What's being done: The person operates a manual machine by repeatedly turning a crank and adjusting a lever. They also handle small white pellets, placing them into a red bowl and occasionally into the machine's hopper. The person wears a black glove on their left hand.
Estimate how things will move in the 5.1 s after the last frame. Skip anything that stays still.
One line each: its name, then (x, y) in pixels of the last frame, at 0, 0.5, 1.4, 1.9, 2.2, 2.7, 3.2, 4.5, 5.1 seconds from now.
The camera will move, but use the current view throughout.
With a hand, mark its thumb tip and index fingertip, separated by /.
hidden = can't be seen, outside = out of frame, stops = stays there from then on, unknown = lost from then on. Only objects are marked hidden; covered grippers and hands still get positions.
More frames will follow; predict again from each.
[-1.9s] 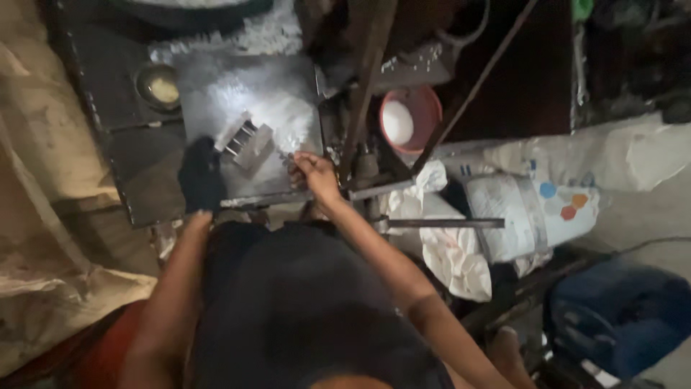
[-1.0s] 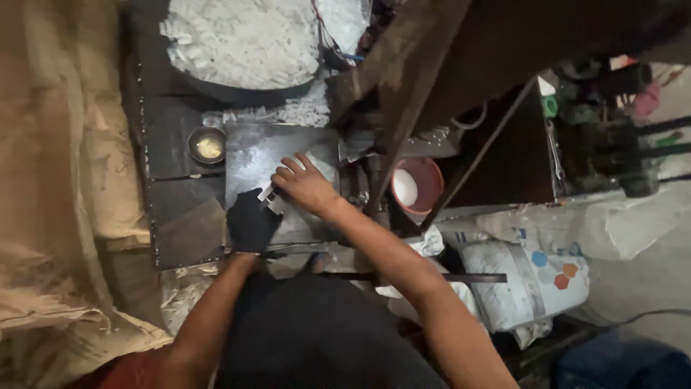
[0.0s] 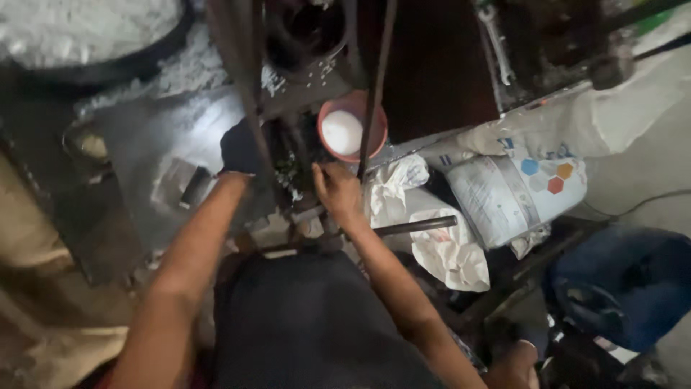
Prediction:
metal mold block: (181, 184) (181, 184) (189, 173) (227, 103) (235, 92) (253, 99) (282, 122) stops
metal T-bar crank handle: (348, 236) (348, 236) (348, 236) (348, 236) (348, 236) (348, 236) (336, 250) (333, 236) (358, 245)
left hand: (261, 129)/(254, 121) (223, 223)/(213, 207) (209, 194)/(180, 167) (247, 123)/(217, 93) (252, 115)/(239, 103) (259, 118)/(251, 101) (208, 224)/(214, 225) (254, 279)/(260, 266) (297, 174)/(296, 171)
right hand: (316, 167)/(320, 167) (247, 223)/(248, 192) (269, 206)/(266, 200) (316, 159)/(318, 155) (319, 153)/(321, 152) (314, 154)/(319, 158) (369, 231)/(375, 225) (429, 178)/(433, 191) (513, 146)/(508, 144)

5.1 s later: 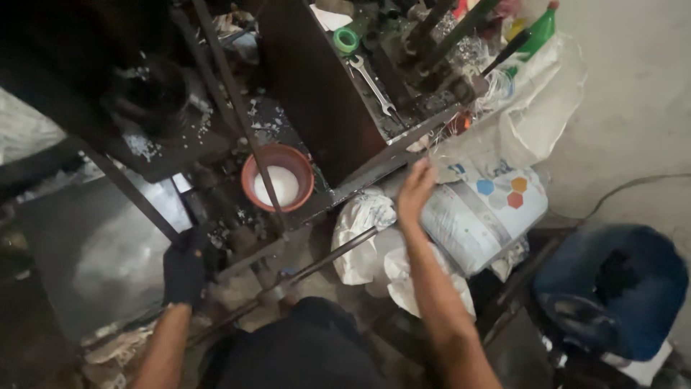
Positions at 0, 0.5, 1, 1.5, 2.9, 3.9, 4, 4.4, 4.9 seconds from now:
metal T-bar crank handle: (279, 290) (279, 290) (279, 290) (279, 290) (279, 290) (295, 290) (295, 287) (294, 280) (285, 288)
short black control lever: (507, 51) (483, 38) (486, 40) (496, 31) (512, 75) (461, 49) (456, 46) (431, 33) (431, 33)
left hand: (205, 235)/(210, 233) (212, 234)/(222, 244) (215, 235)/(227, 242) (210, 237)/(223, 242) (206, 230)/(212, 224) (226, 338)/(218, 335) (228, 339)/(219, 338) (230, 326)/(221, 330) (202, 304)/(205, 296)
right hand: (421, 163)/(422, 162) outside outside outside (502, 45)/(503, 59) (394, 198)/(383, 200) (388, 202)/(380, 213) (392, 194)/(382, 208) (169, 378)/(164, 371)

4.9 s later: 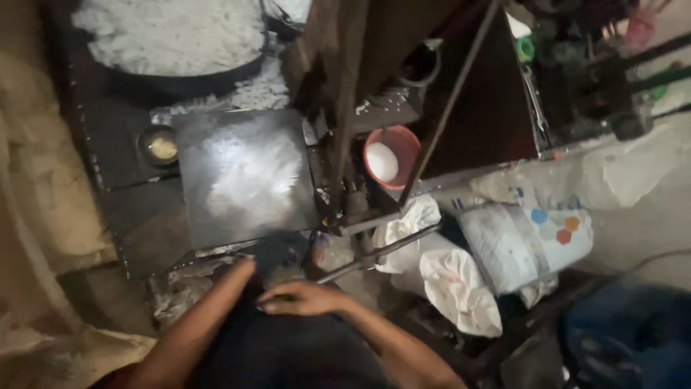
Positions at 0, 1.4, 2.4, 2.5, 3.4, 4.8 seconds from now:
metal mold block: (311, 131) (297, 126) (245, 175) (247, 180) (246, 174) (294, 204)
left hand: (287, 252)/(289, 245) (303, 134)/(292, 118) (226, 237)/(224, 226) (236, 239)/(231, 218) (324, 143)/(320, 135) (285, 190)/(298, 187)
right hand: (276, 312)/(267, 303) (348, 139)/(343, 136) (244, 208)/(274, 163) (249, 214)/(277, 166) (370, 191)/(373, 187) (366, 187)/(369, 183)

